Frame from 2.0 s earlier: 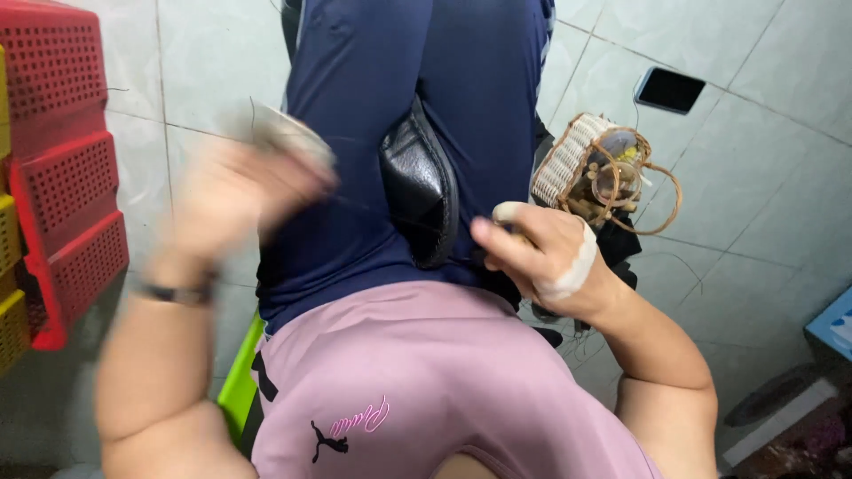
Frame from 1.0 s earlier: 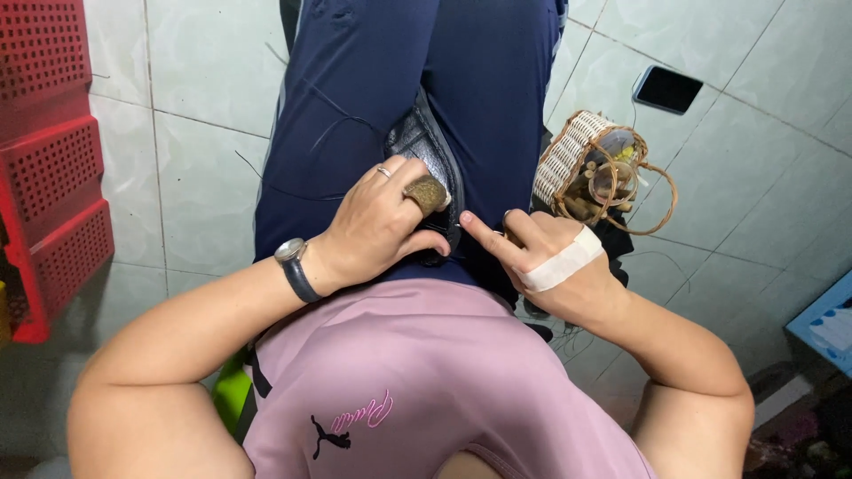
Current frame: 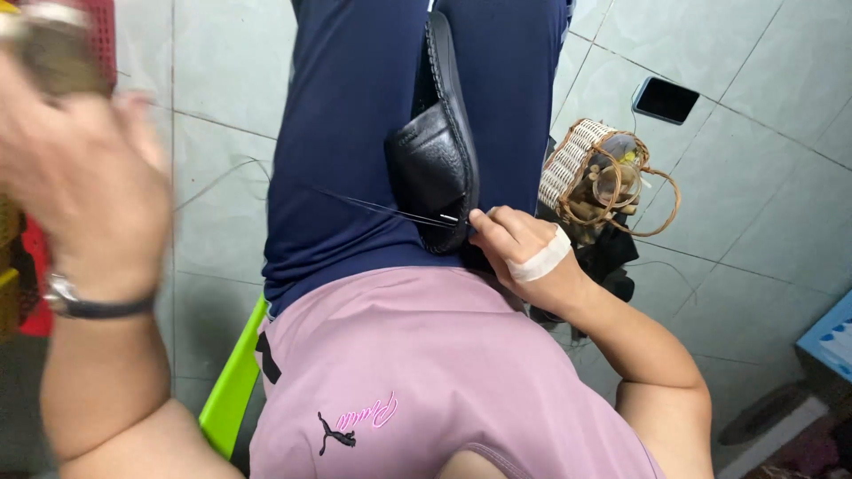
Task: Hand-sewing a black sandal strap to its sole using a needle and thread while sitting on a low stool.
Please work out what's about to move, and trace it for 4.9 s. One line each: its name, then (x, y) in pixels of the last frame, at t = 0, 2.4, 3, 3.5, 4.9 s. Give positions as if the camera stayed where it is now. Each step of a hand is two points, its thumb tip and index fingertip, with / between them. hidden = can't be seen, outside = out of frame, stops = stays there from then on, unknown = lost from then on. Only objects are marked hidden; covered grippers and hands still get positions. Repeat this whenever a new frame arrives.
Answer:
black sandal: (437, 153) (431, 161) (409, 152) (408, 156) (414, 162)
wooden-handled sewing awl: (469, 222) (498, 234) (458, 224) (421, 215) (434, 232)
black sewing thread: (359, 202) hidden hidden hidden (357, 248)
right hand: (476, 234)/(476, 212) (486, 231)/(472, 196) (430, 244)/(410, 206) (414, 234)/(385, 213) (425, 241)/(433, 220)

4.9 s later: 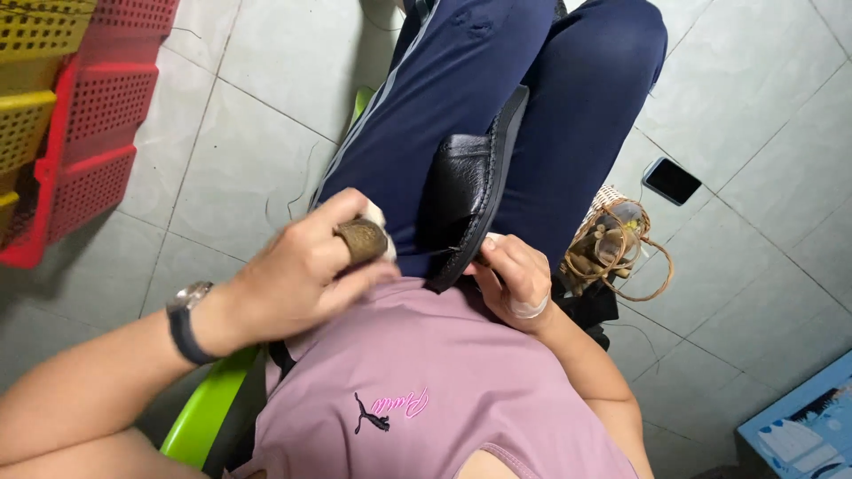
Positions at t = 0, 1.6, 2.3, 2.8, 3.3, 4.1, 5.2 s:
black sandal: (477, 186) (483, 170) (483, 176) (485, 187) (470, 181) (485, 179) (471, 174)
wooden-handled sewing awl: (479, 255) hidden hidden (518, 230) (503, 224) (476, 244) hidden
left hand: (398, 269)/(380, 266) (469, 270)/(486, 223) (464, 275)/(482, 218) (449, 323)/(465, 323) (331, 193)/(272, 89) (435, 272)/(442, 201) (452, 290)/(466, 219)
right hand: (467, 262)/(484, 245) (543, 277)/(527, 245) (805, 320)/(782, 303) (492, 220)/(486, 191) (479, 217)/(470, 187) (465, 260)/(447, 236) (458, 261)/(456, 230)

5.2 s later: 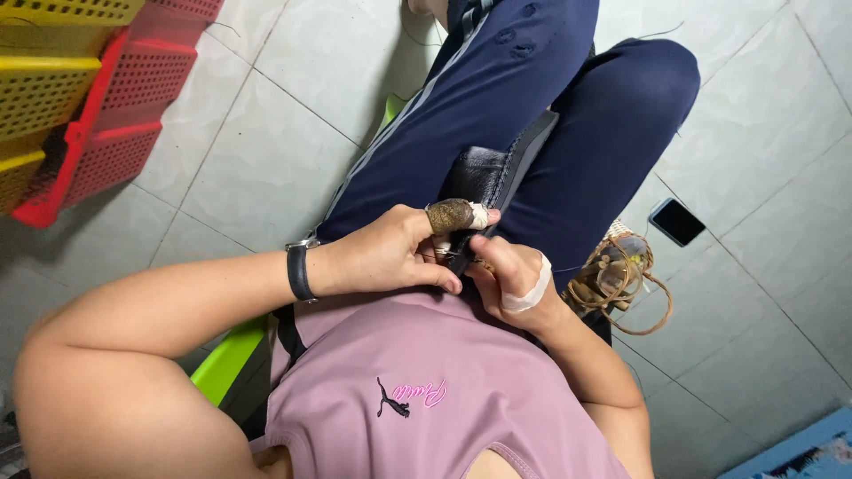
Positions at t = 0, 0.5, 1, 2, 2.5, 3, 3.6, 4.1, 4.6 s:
left hand: (467, 292)/(486, 225) (482, 306)/(468, 243) (469, 282)/(454, 247) (455, 289)/(464, 295) (464, 255)/(469, 247) (453, 275)/(456, 228) (468, 291)/(433, 254) (446, 304)/(447, 302) (440, 259)/(438, 249)
right hand: (472, 267)/(475, 236) (469, 272)/(487, 251) (483, 265)/(470, 247) (487, 276)/(497, 256) (485, 279)/(501, 258) (488, 273)/(483, 254) (475, 267)/(476, 248) (488, 278)/(495, 260) (485, 278)/(489, 260)

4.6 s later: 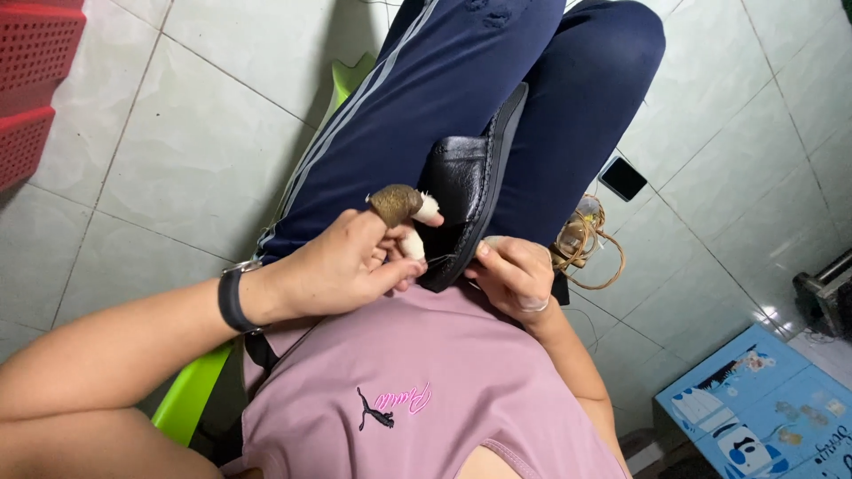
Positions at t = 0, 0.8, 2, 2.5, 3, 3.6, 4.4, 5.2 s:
black sandal: (474, 184) (496, 172) (499, 165) stops
wooden-handled sewing awl: hidden (538, 265) hidden (602, 260) (621, 275) (633, 313) (517, 286) (601, 280)
black sewing thread: (437, 259) hidden hidden (517, 254) (525, 253) (523, 245) (542, 243) (530, 249)
left hand: (430, 259)/(425, 247) (489, 288)/(527, 226) (503, 286)/(525, 197) (492, 270)/(527, 201) (494, 277)/(521, 194) (499, 278)/(519, 197) (497, 279)/(519, 199) (489, 273)/(519, 197)
right hand: (468, 266)/(472, 248) (560, 258)/(545, 246) (527, 313)/(524, 308) (592, 249)/(575, 258) (603, 270)/(589, 273) (607, 285)/(666, 266) (495, 271)/(494, 260) (572, 276)/(556, 273)

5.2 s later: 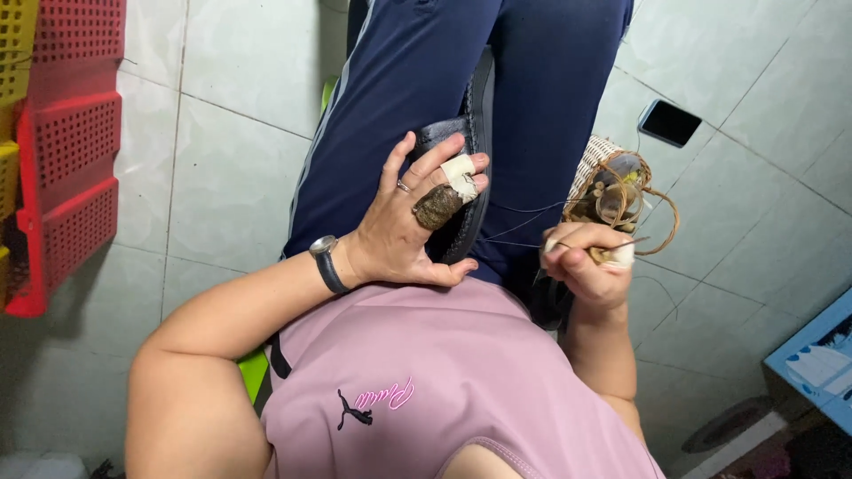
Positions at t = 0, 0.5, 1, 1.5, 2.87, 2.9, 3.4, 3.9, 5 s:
black sandal: (459, 152) (464, 152) (465, 151) (503, 148) (501, 151) (500, 153) (497, 153) (486, 156) (489, 152)
wooden-handled sewing awl: (602, 253) (696, 268) (593, 265) (537, 264) (521, 260) (522, 259) (657, 331) (851, 456) (581, 265)
left hand: (478, 264)/(485, 182) (489, 266)/(491, 182) (491, 272)/(497, 186) (519, 281)/(534, 181) (515, 286)/(530, 189) (515, 286)/(530, 189) (512, 278)/(528, 191) (501, 278)/(517, 190) (501, 279)/(515, 191)
right hand: (567, 253)/(553, 252) (678, 245)/(680, 230) (558, 245)/(552, 233) (540, 277)/(540, 249) (517, 270)/(520, 245) (515, 268)/(520, 244) (666, 348)/(670, 326) (813, 415)/(843, 395) (552, 264)/(548, 257)

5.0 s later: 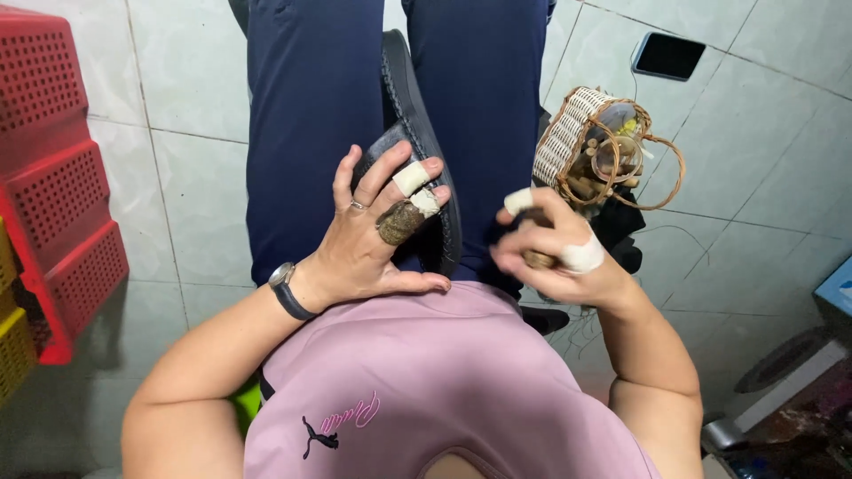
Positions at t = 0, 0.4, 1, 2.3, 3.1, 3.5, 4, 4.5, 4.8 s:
black sandal: (415, 154) (409, 155) (408, 160) (368, 189) (339, 195) (331, 195) (335, 201) (353, 197) (347, 209)
wooden-handled sewing awl: (538, 257) (569, 216) (694, 193) (401, 262) hidden hidden (394, 272) (420, 258) (411, 265)
left hand: (454, 285)/(449, 192) (466, 275)/(456, 201) (464, 274)/(458, 198) (345, 296)/(326, 227) (359, 326)/(328, 290) (351, 329)/(312, 297) (363, 337)/(326, 301) (363, 325)/(323, 273) (328, 331)/(332, 332)
right hand: (507, 260)/(503, 253) (528, 225)/(529, 224) (656, 183)/(684, 157) (393, 277)/(356, 264) (400, 265)/(363, 262) (394, 262)/(359, 260) (390, 279)/(384, 260) (409, 271)/(417, 247) (400, 277)/(405, 254)

